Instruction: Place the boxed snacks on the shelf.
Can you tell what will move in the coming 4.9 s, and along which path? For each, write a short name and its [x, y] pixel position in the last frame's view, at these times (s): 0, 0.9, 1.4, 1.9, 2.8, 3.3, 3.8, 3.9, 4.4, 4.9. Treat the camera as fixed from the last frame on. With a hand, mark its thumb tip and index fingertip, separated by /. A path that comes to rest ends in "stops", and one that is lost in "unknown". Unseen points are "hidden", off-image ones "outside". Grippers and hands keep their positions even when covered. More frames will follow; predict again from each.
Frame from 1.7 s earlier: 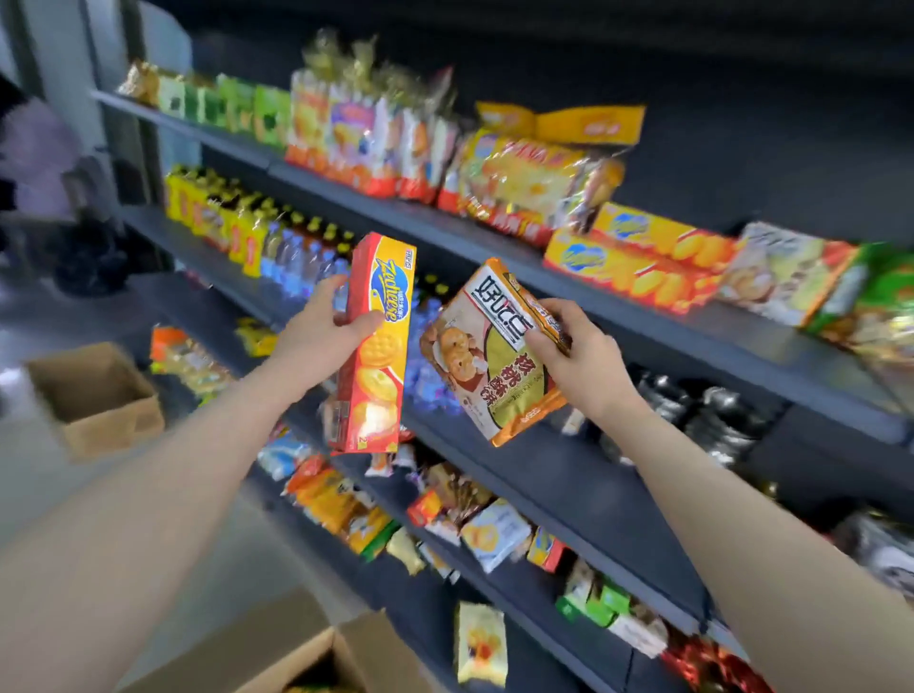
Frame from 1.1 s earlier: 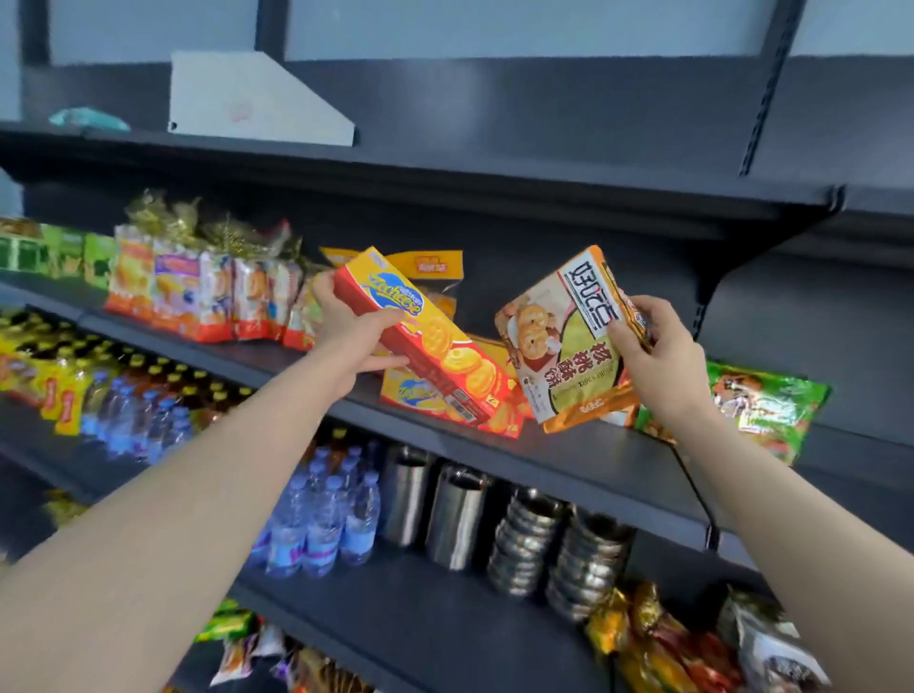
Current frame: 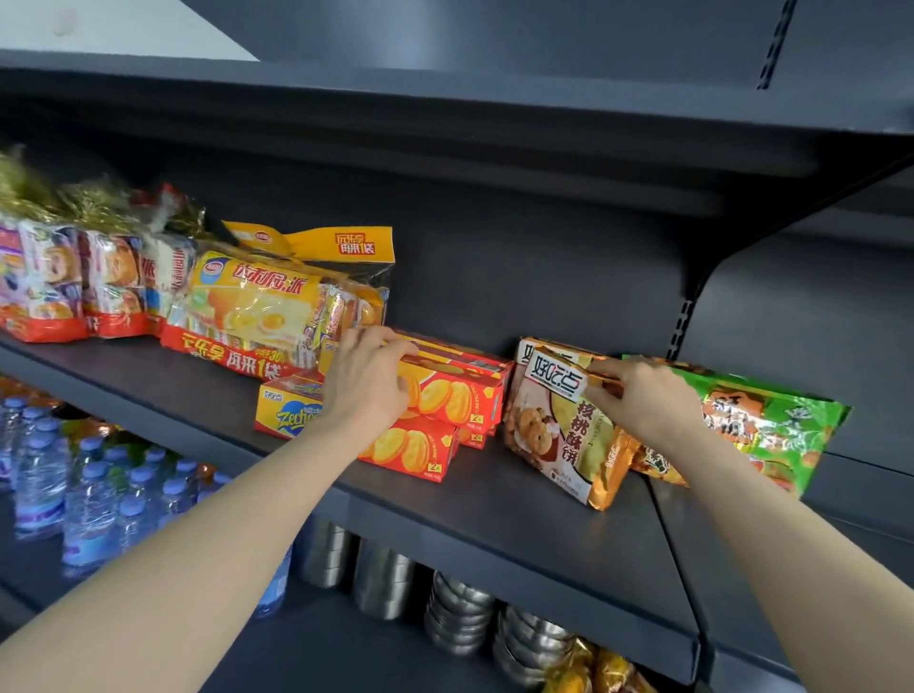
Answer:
walnut cookie pack: [567, 426] [569, 406] [567, 404] [558, 413] stops
left hand: [395, 373]/[410, 343] [537, 440]/[555, 410] [554, 450]/[562, 417] [495, 380]/[512, 357] outside unknown
right hand: [589, 382]/[587, 365] [603, 372]/[595, 360] [612, 369]/[596, 350] [562, 322]/[559, 310] outside outside outside outside outside outside

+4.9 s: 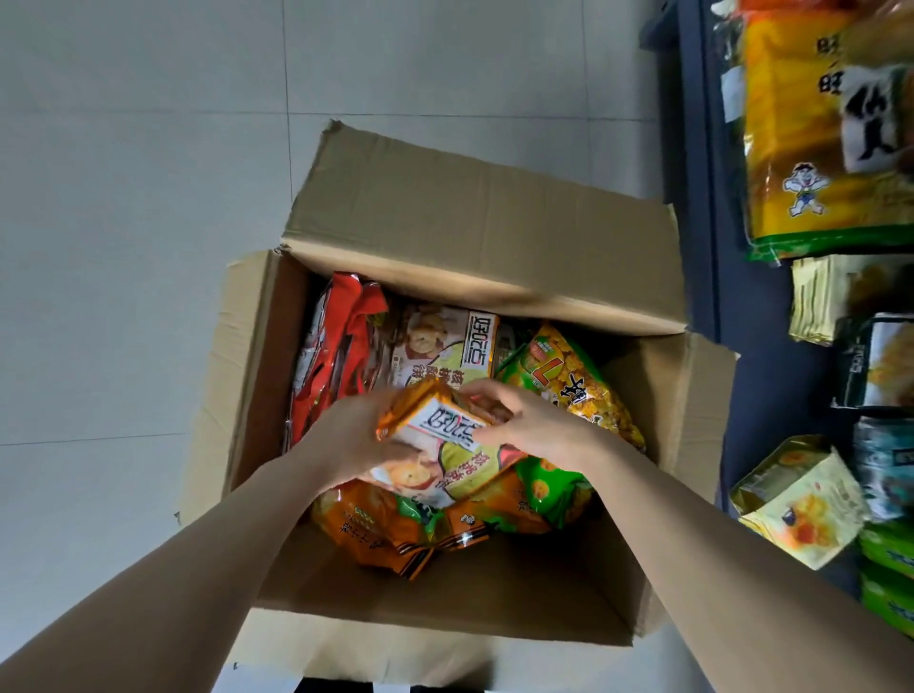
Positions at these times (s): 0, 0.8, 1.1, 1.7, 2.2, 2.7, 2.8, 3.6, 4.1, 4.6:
walnut cookie pack: [446, 443] [388, 460] [394, 477] hidden hidden hidden hidden hidden hidden hidden
walnut cookie pack: [446, 344] [445, 361] [506, 401] hidden hidden hidden hidden hidden hidden hidden
left hand: [415, 456]/[415, 388] [369, 469]/[354, 433] [370, 485]/[345, 454] unknown
right hand: [481, 448]/[455, 405] [447, 374]/[482, 363] [505, 410]/[544, 376] unknown

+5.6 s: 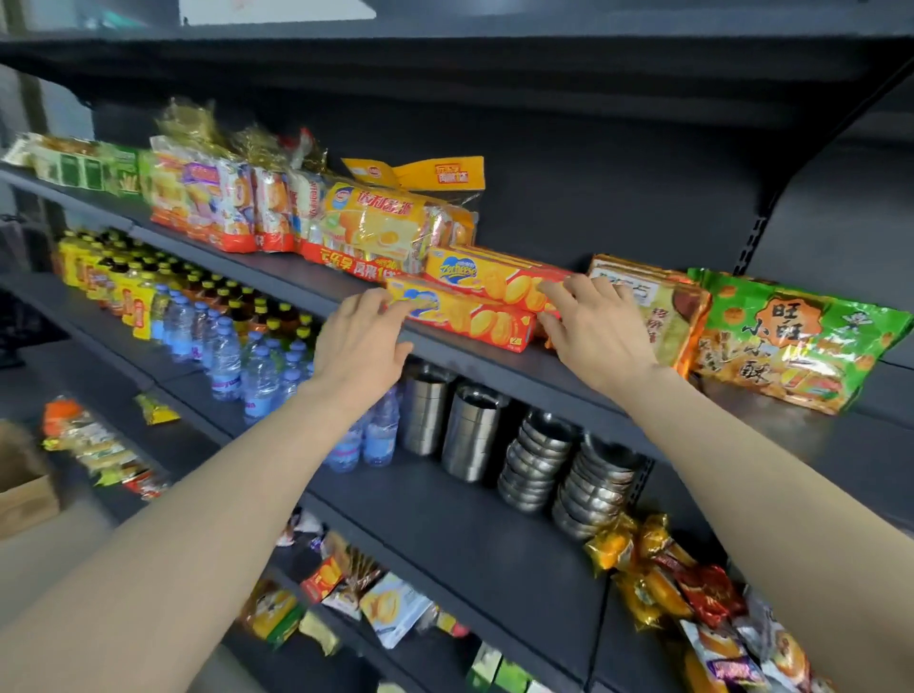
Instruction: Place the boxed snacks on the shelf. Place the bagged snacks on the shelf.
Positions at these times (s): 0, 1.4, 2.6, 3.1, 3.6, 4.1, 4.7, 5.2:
left hand: [406, 344]/[407, 301] outside outside outside outside outside outside outside
right hand: [547, 315]/[551, 297] outside outside outside outside outside outside outside/[250, 674]

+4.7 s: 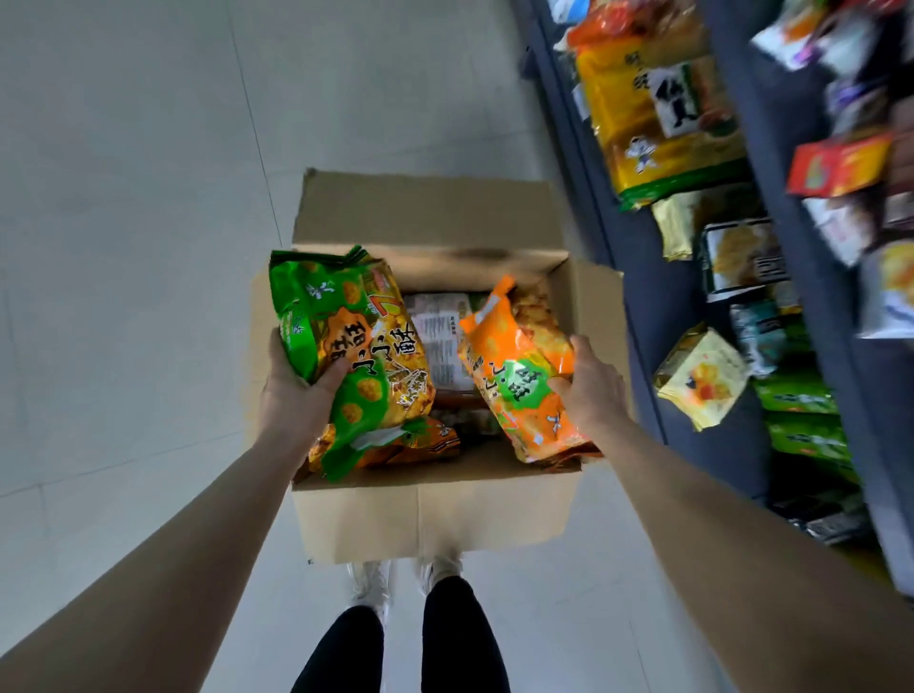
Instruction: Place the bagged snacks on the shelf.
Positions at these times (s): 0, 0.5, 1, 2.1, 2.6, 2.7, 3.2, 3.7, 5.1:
green Want Want snack bags: [354, 357] [467, 335] hidden hidden hidden hidden hidden hidden hidden
orange Want Want snack bag: [523, 372] outside hidden hidden hidden hidden hidden hidden hidden
left hand: [353, 353]/[292, 324] [435, 321]/[335, 142] unknown
right hand: [550, 375]/[567, 340] outside unknown

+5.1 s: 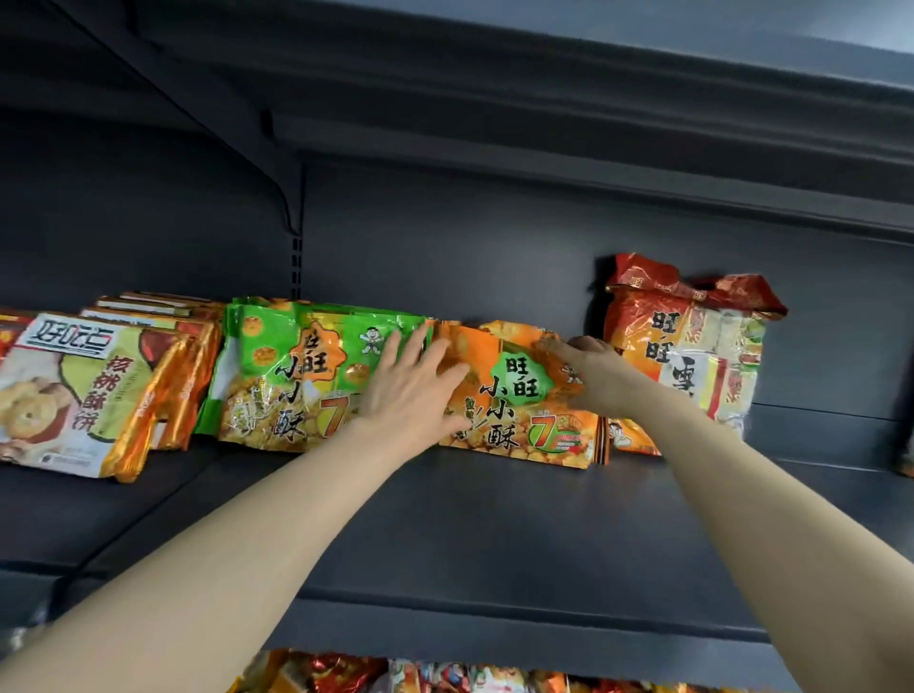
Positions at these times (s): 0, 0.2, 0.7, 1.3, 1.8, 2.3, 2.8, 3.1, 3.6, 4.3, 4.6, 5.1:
orange Want Want snack bag: [517, 396] [517, 387] [493, 380] stops
left hand: [476, 414]/[468, 352] [479, 425]/[464, 377] [459, 416]/[453, 383] [16, 533]/[1, 466] unknown
right hand: [566, 403]/[543, 337] [560, 391]/[537, 342] [561, 383]/[544, 341] [292, 448]/[297, 386] outside unknown

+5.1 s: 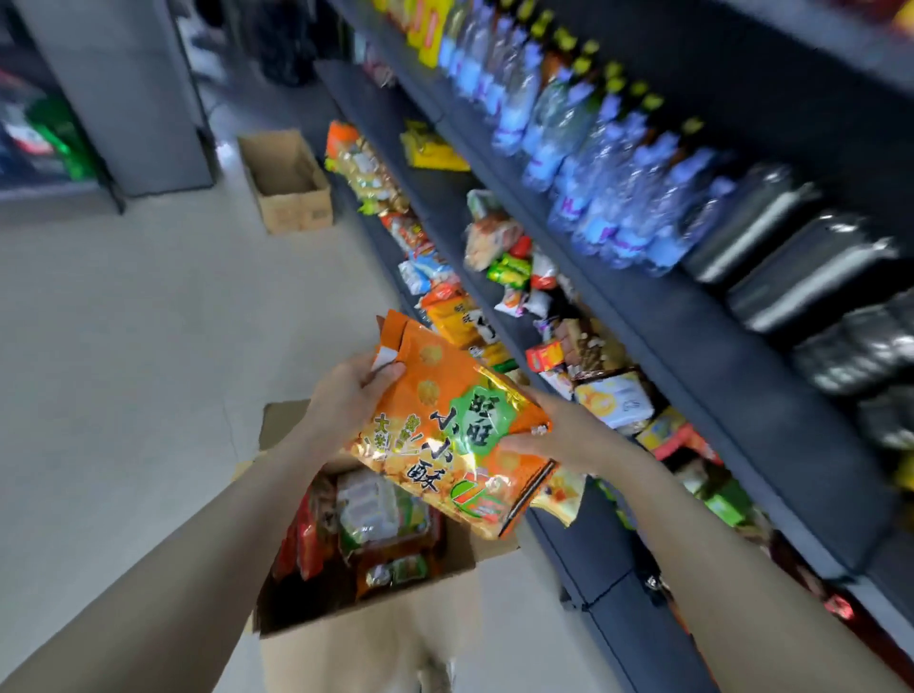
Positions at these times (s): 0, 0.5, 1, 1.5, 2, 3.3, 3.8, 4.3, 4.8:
orange Want Want snack bag: [450, 426] outside hidden hidden hidden hidden hidden hidden hidden
left hand: [398, 361]/[394, 368] [730, 255]/[712, 248] outside unknown
right hand: [495, 440]/[495, 396] outside unknown

